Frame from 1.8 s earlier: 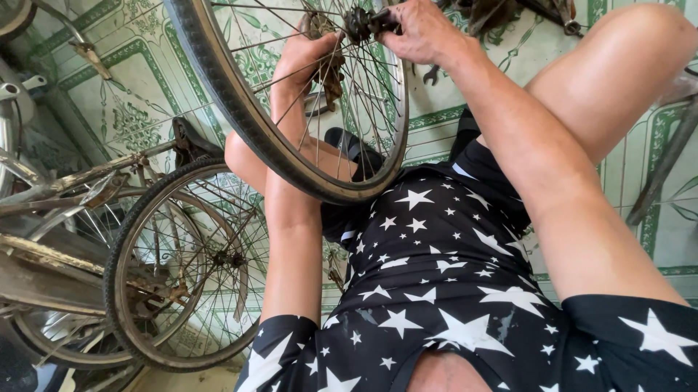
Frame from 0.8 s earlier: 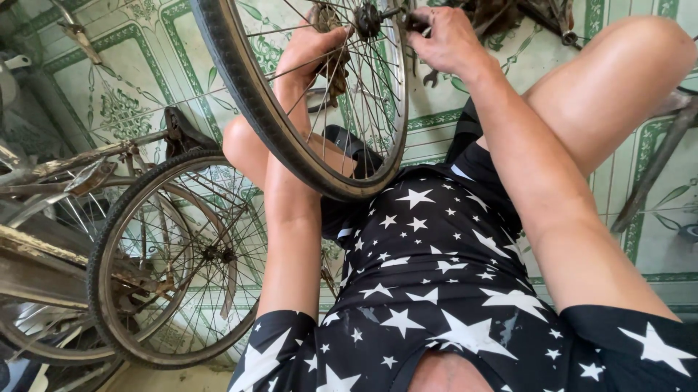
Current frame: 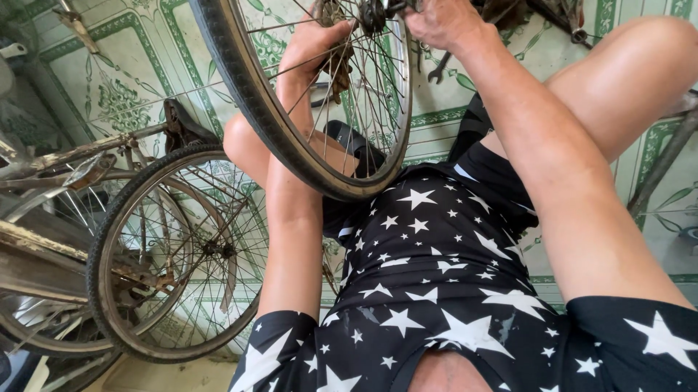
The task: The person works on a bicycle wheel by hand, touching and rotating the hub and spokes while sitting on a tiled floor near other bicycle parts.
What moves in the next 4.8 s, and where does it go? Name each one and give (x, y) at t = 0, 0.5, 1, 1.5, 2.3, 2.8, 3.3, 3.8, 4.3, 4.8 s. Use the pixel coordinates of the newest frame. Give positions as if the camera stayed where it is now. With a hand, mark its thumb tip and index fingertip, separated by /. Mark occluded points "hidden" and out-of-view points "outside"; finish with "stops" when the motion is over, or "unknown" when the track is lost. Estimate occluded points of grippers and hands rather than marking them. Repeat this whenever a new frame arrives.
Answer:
small steel wrench: (417, 38) (419, 42) (403, 42) (421, 42) (412, 36) (412, 35) (390, 54) (413, 41) (415, 35) (410, 34)
left hand: (350, 26)/(341, 7) (352, 27)/(342, 12) (349, 27)/(337, 6) (349, 25)/(342, 12) (349, 26)/(341, 9) (349, 26)/(340, 6) (348, 26)/(338, 7) (345, 24)/(334, 4) (344, 25)/(330, 2) (345, 25)/(328, 1)
right hand: (420, 20)/(426, 22) (410, 24)/(401, 13) (393, 40)/(392, 30) (408, 23)/outside (402, 20)/(391, 12) (398, 24)/(388, 9) (383, 41)/(382, 43) (408, 25)/(410, 28) (397, 2)/outside (393, 1)/outside

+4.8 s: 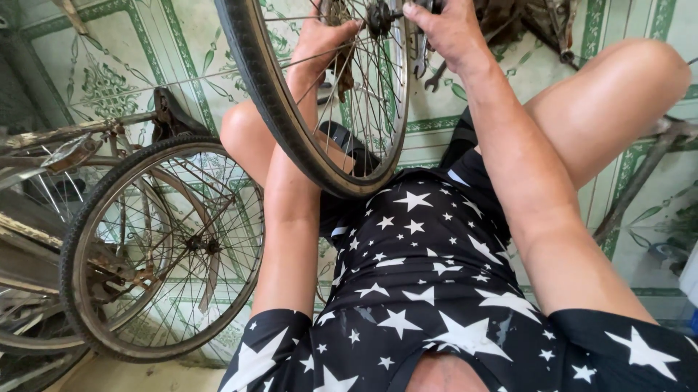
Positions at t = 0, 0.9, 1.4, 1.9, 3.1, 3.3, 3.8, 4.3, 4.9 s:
small steel wrench: (420, 41) (416, 39) (423, 41) (408, 33) (406, 49) (410, 38) (410, 38) (400, 60) (435, 46)
left hand: (355, 27)/(340, 1) (355, 25)/(344, 12) (358, 24)/(350, 22) (356, 26)/(348, 13) (357, 24)/(349, 8) (358, 25)/(351, 16) (359, 24)/(351, 8) stops
right hand: (406, 8)/outside (406, 12)/outside (427, 44)/(423, 22) (418, 30)/(409, 25) (401, 52)/(405, 32) (403, 40)/(401, 27) (403, 28)/(402, 26) (394, 48)/(400, 43) (430, 41)/(437, 25)

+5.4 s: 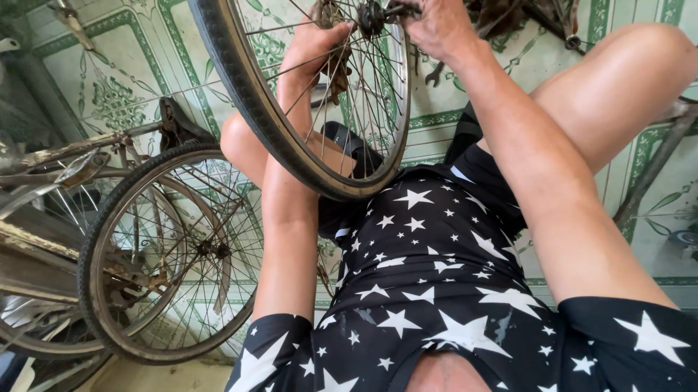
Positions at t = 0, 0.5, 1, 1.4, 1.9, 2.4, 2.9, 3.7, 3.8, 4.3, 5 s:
small steel wrench: (410, 33) (412, 38) (399, 36) (396, 56) (426, 44) (407, 36) stops
right hand: (410, 18)/(397, 18) (407, 19)/(414, 22) (403, 37)/(411, 36) (391, 49)/(394, 41) (420, 25)/(426, 14) (414, 19)/(407, 21) (414, 12)/(422, 19) (409, 7)/(416, 13) (411, 8)/(415, 13) unknown

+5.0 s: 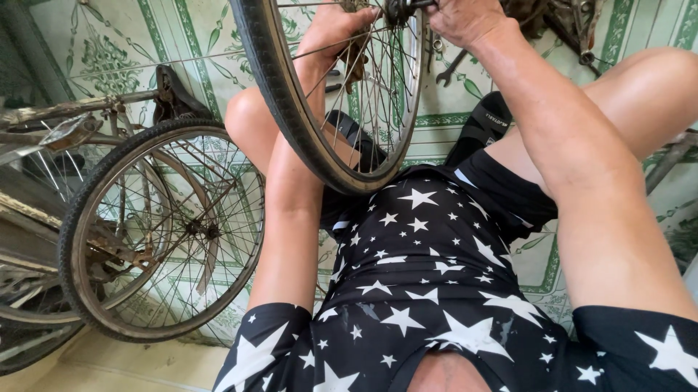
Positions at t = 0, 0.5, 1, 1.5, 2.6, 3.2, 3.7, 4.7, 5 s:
small steel wrench: (429, 35) (417, 42) (410, 54) (439, 43) (419, 27) (406, 49) (450, 49) (430, 31) (423, 30)
left hand: (373, 14)/(362, 7) (374, 11)/(361, 2) (373, 16)/(362, 1) (374, 14)/outside (372, 12)/outside (372, 12)/outside (372, 11)/outside stops
right hand: (429, 8)/(432, 8) (416, 36)/(416, 33) (407, 38)/(410, 49) (437, 37)/(439, 23) (419, 25)/(423, 29) (404, 34)/(405, 43) (450, 25)/(456, 14) (432, 12)/(434, 15) (422, 24)/(426, 32)

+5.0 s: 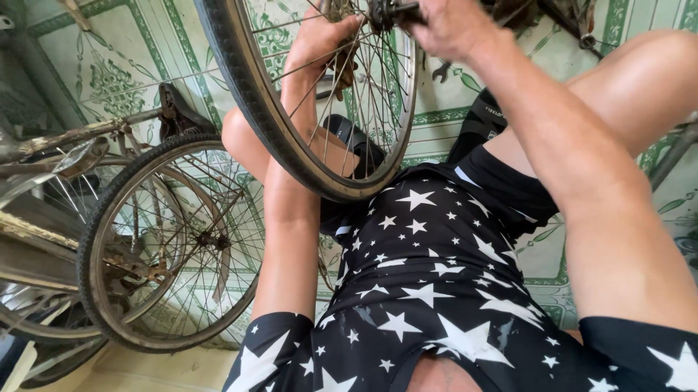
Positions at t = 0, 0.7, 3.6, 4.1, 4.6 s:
bicycle wheel with black tire: (330, 62) (332, 64) (372, 49) (376, 46) (359, 59)
small steel wrench: (412, 30) (400, 54) (414, 31) stops
rusty locking pliers: (342, 62) (343, 65) hidden hidden (362, 52)
left hand: (358, 21)/(349, 5) (360, 21)/outside (364, 27)/(330, 9) (342, 4)/(356, 3) outside
right hand: (408, 26)/(413, 33) (395, 42)/(399, 48) unknown

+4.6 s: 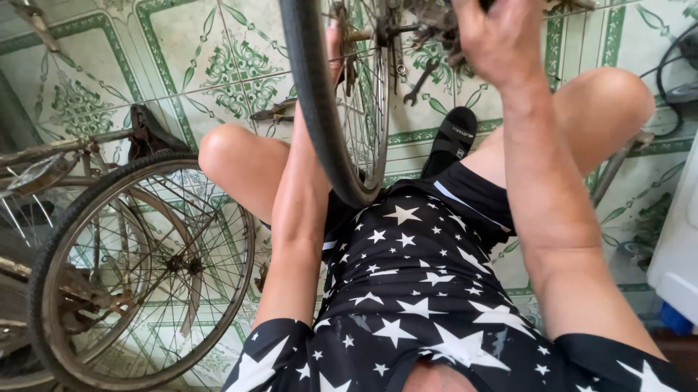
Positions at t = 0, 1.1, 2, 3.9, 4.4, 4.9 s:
bicycle wheel with black tire: (345, 74) (330, 74) (332, 73) (350, 65) (345, 70) (339, 73)
left hand: (328, 18)/(311, 16) (323, 30)/(342, 22) (324, 28)/(339, 13) (331, 27)/(333, 7) (324, 25)/(328, 6) (322, 19)/outside
right hand: (467, 17)/(463, 19) (398, 47)/(393, 36) (396, 49)/(389, 43) unknown

